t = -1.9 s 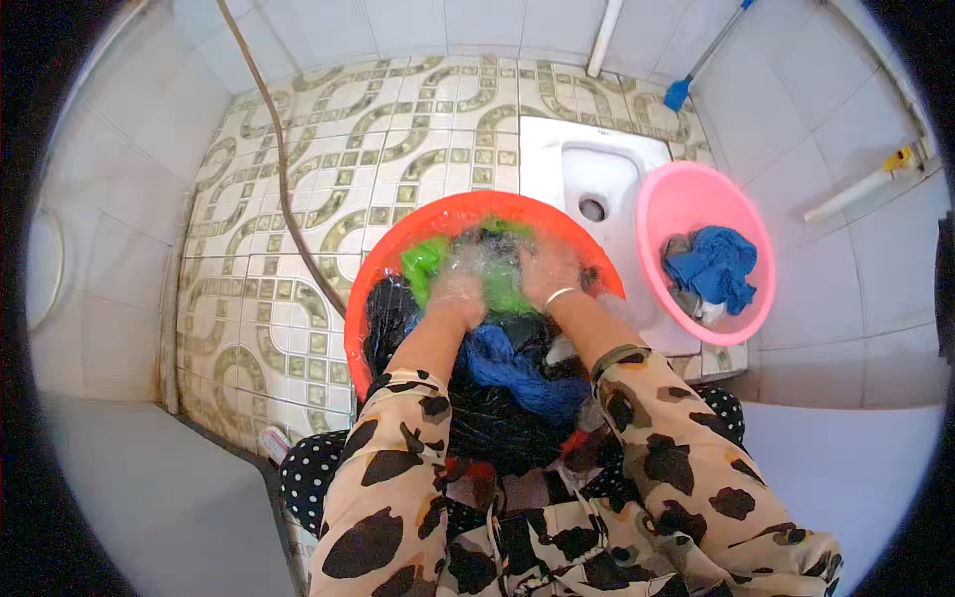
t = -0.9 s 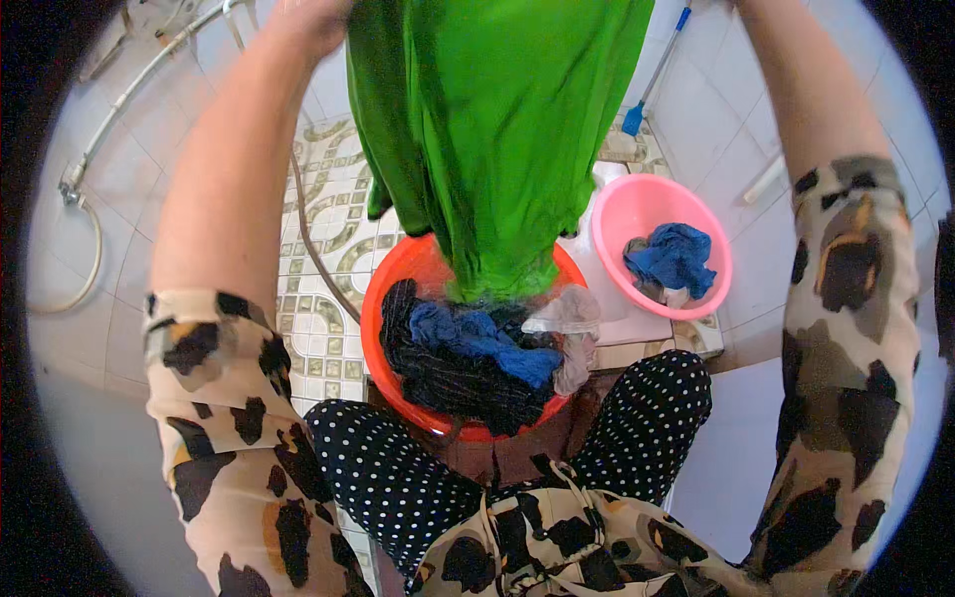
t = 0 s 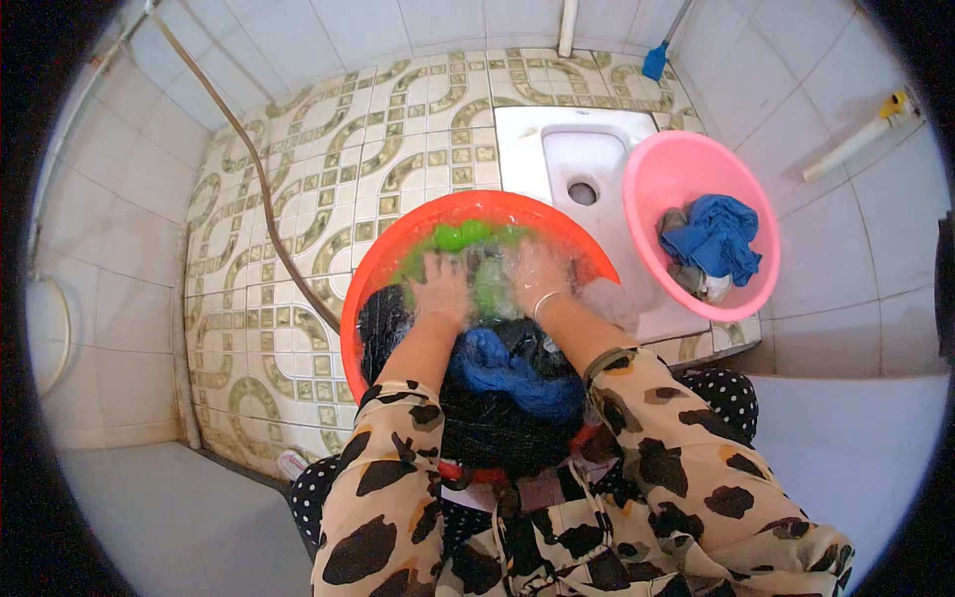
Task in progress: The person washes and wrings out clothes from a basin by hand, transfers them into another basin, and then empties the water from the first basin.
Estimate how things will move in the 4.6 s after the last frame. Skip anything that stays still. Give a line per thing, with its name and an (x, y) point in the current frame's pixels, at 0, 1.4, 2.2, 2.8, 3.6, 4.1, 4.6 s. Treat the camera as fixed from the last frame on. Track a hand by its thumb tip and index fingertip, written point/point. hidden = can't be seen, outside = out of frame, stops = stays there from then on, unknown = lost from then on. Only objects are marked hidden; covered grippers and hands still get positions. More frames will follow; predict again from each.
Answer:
green garment with black trim: (480, 261) (367, 152) (506, 296) (516, 285) (506, 329) (492, 315) (532, 340)
left hand: (464, 290)/(461, 253) (111, 120)/(148, 96) (428, 271)/(469, 247) (456, 306)/(513, 281) (553, 368)/(530, 318) (426, 332)/(515, 327) (563, 378)/(554, 338)
right hand: (520, 278)/(514, 252) (559, 145)/(552, 106) (606, 302)/(504, 308) (612, 284)/(532, 268) (455, 281)/(488, 257) (607, 264)/(528, 247) (501, 281)/(511, 271)

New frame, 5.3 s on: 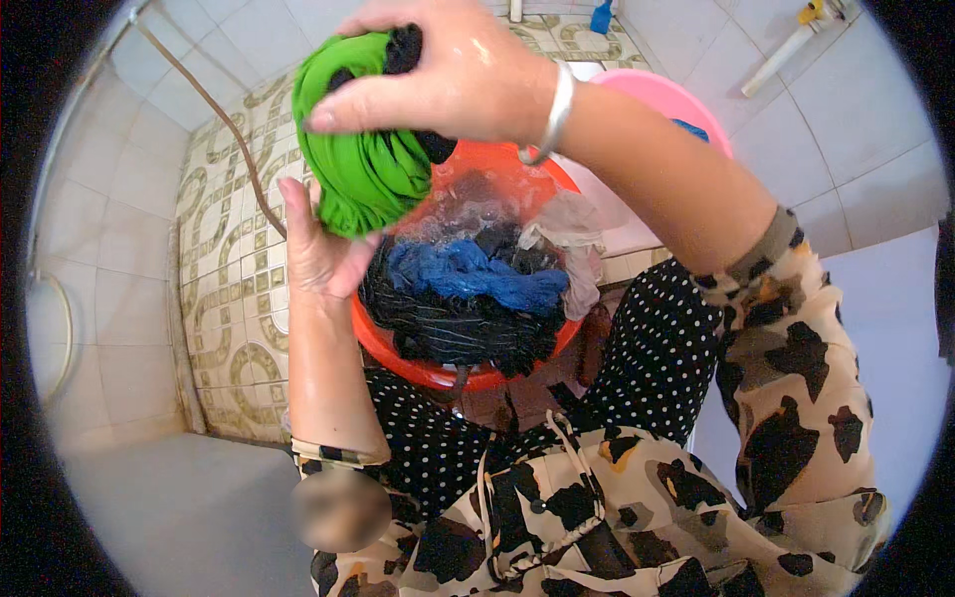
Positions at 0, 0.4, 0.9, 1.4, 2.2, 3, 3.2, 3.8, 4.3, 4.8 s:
green garment with black trim: (366, 142) (443, 185) (516, 252) (518, 244) (689, 133) stops
pale pinkish-gray cloth: (569, 242) (569, 242) (569, 242) (569, 242) (569, 242) (478, 127) (481, 196) (410, 209) (387, 209) (466, 203)
left hand: (289, 180)/(377, 130) (390, 193)/(372, 142) (542, 292)/(553, 273) (534, 276)/(538, 255) (412, 205)/(410, 193) (421, 208)/(419, 206) (417, 209)/(416, 211) (385, 199)/(418, 204) (383, 181)/(407, 179) (400, 196)/(402, 205)
right hand: (337, 132)/(339, 74) (497, 135)/(457, 130) (481, 210)/(469, 233) (488, 192)/(484, 217) (647, 145)/(632, 147) (513, 64)/(492, 54) (516, 173)/(517, 148) (407, 183)/(401, 188) (400, 196)/(413, 200) (484, 203)/(486, 196)

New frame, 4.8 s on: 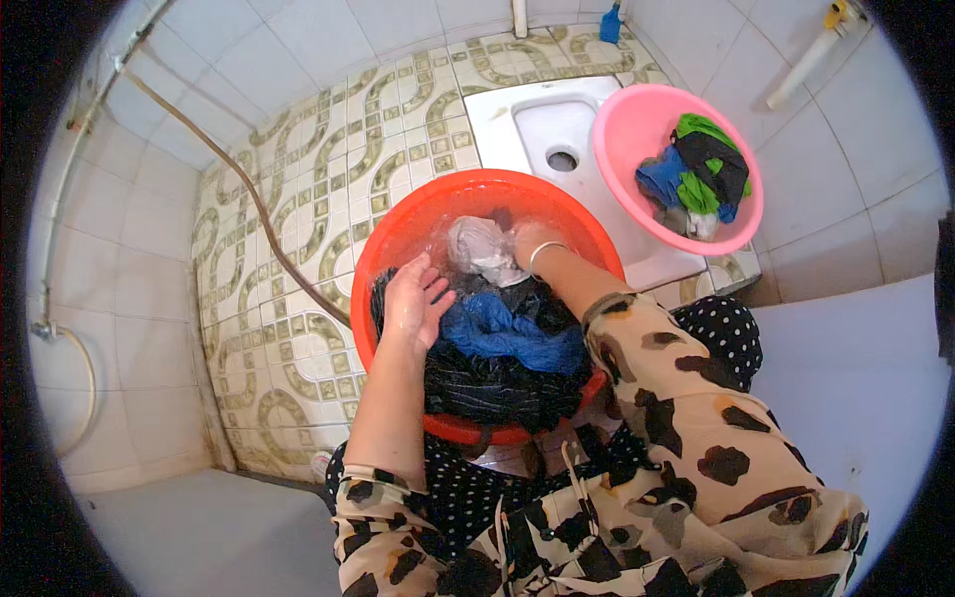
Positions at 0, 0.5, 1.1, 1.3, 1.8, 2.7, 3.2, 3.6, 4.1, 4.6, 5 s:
pale pinkish-gray cloth: (483, 248) (387, 285) (455, 246) (472, 240) (461, 292) (454, 276) (553, 223) (649, 210) stops
blue ribbed shorts: (510, 334) (510, 334) (510, 334) (510, 334) (510, 334) (510, 334) (510, 334) (510, 334) (496, 314) (456, 241) (459, 254)
left hand: (418, 255)/(419, 258) (372, 263)/(396, 260) (403, 258)/(407, 256) (413, 253)/(432, 266) (415, 247)/(468, 253) (511, 316)/(503, 307) (506, 311)/(475, 271) (472, 291)/(458, 277) (465, 332)/(467, 297) (413, 266)/(396, 239) (451, 283)/(434, 258)
right hand: (503, 248)/(504, 239) (372, 338)/(382, 329) (491, 248)/(495, 240) (469, 225)/(474, 222) (453, 251)/(463, 247) (449, 270)/(445, 275) (560, 183)/(560, 189) (643, 176)/(650, 181) (540, 294)/(533, 284) (525, 199)/(513, 173) (492, 241)/(495, 222)

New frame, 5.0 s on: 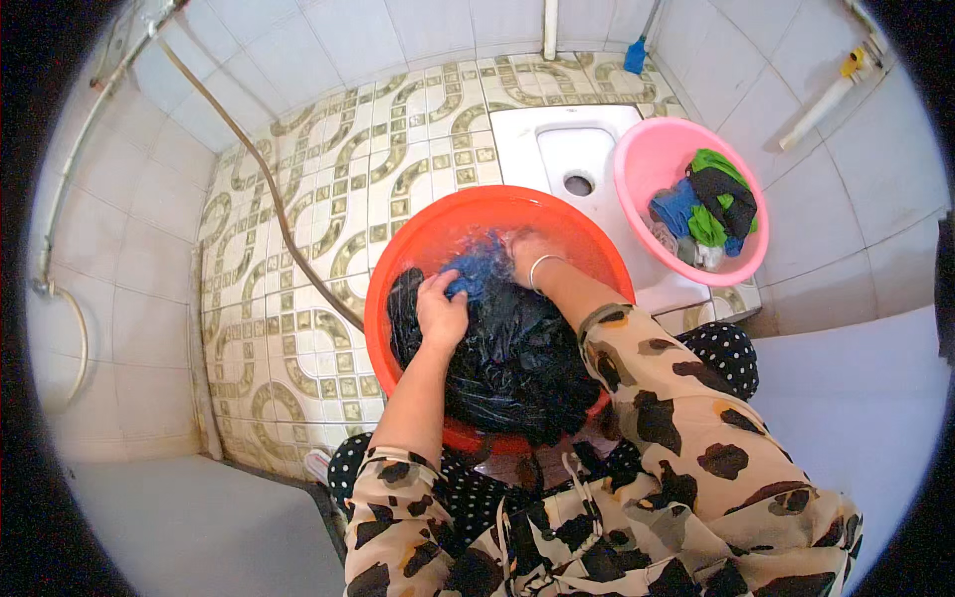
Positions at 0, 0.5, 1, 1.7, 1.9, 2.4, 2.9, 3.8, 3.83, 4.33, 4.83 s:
blue ribbed shorts: (477, 266) (455, 285) (504, 248) (472, 256) (477, 266) (479, 264) (488, 262) (487, 275) (479, 276) (492, 240) (498, 267)
left hand: (466, 294)/(450, 268) (390, 262)/(431, 260) (442, 243)/(449, 239) (451, 279)/(448, 259) (449, 262)/(449, 240) (453, 291)/(454, 290) (464, 306)/(459, 302) (442, 274)/(436, 265) (435, 277)/(429, 270) (411, 235)/(413, 221) (461, 274)/(455, 257)
right hand: (507, 257)/(511, 239) (398, 352)/(408, 339) (518, 204)/(520, 208) (475, 277)/(474, 264) (479, 277)/(483, 276) (481, 311)/(492, 274) (450, 279)/(454, 260) (517, 201)/(512, 209) (508, 182)/(496, 192) (631, 84)/(612, 99) (520, 250)/(528, 251)

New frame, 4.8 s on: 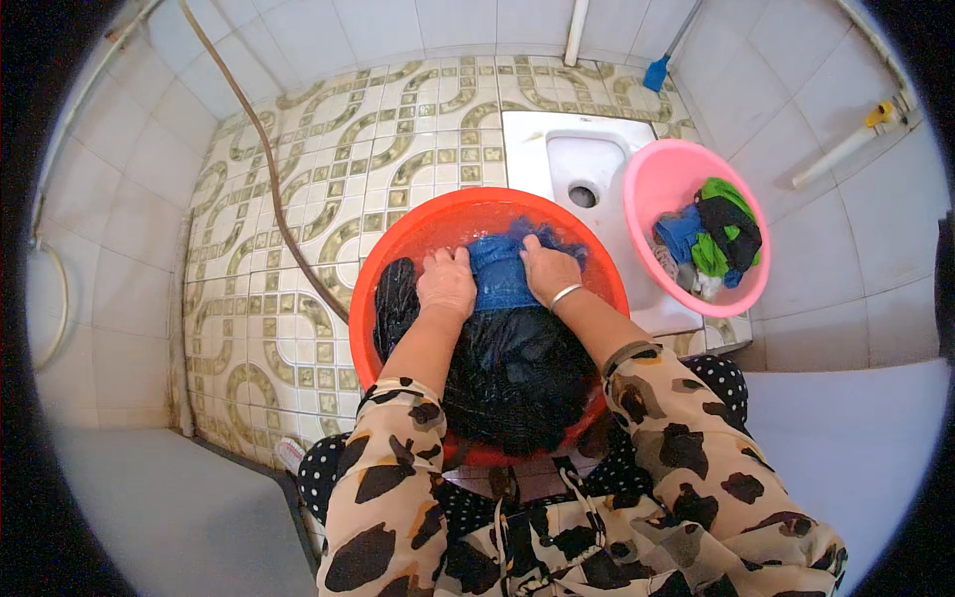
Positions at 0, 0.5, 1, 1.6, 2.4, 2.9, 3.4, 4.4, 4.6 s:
blue ribbed shorts: (503, 269) (497, 261) (505, 150) (500, 260) (502, 196) (505, 244) (505, 255) (502, 268) (477, 357)
left hand: (461, 271)/(456, 252) (430, 242)/(425, 239) (339, 62)/(347, 55) (463, 267)/(462, 247) (367, 148)/(365, 143) (470, 272)/(478, 254) (470, 245)/(472, 236) (438, 271)/(503, 308) (440, 286)/(497, 296)
right hand: (525, 253)/(532, 255) (559, 222)/(561, 221) (743, 37)/(729, 39) (537, 252)/(541, 246) (666, 136)/(666, 134) (544, 267)/(553, 260) (571, 210)/(572, 231) (501, 270)/(489, 249) (493, 372)/(464, 352)

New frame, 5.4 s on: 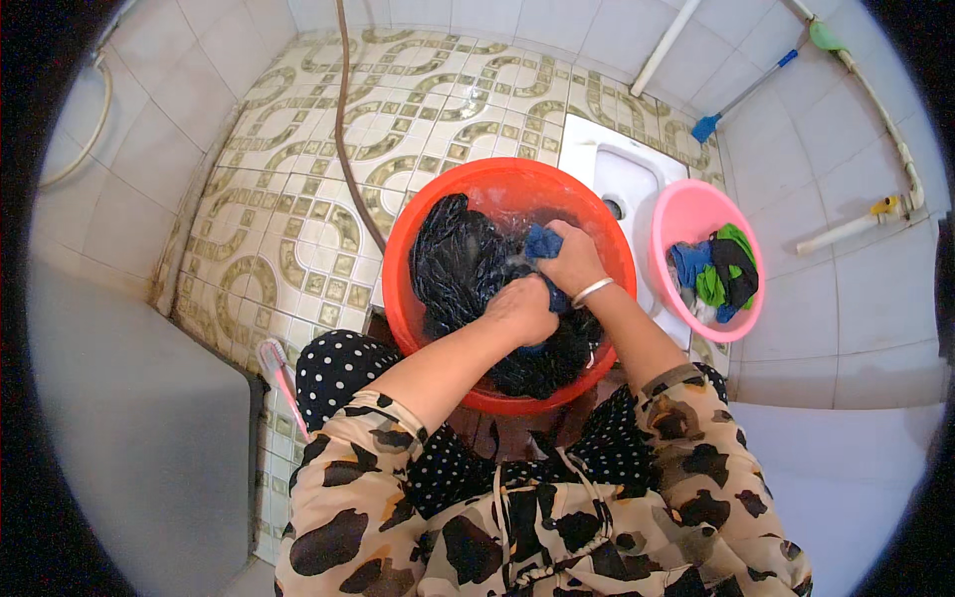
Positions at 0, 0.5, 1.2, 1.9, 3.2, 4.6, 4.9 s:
blue ribbed shorts: (546, 266) (560, 250) (556, 287) (625, 264) (724, 245) (686, 262) (686, 262)
black pinstriped garment: (475, 284) (475, 284) (475, 284) (475, 284) (475, 284) (507, 278) (515, 287)
brown rubber hose: (340, 122) (340, 122) (340, 122) (340, 122) (361, 71) (346, 121) (346, 121)
left hand: (550, 315)/(540, 295) (520, 208)/(537, 237) (636, 359)/(611, 357) (623, 340)/(618, 326) (404, 269)/(399, 267) (462, 250)/(455, 224) (490, 273)/(507, 243)
right hand: (536, 257)/(542, 234) (569, 268)/(578, 239) (534, 228)/(551, 260) (620, 221)/(613, 233) (752, 256)/(745, 248) (537, 289)/(544, 268) (571, 259)/(574, 264)

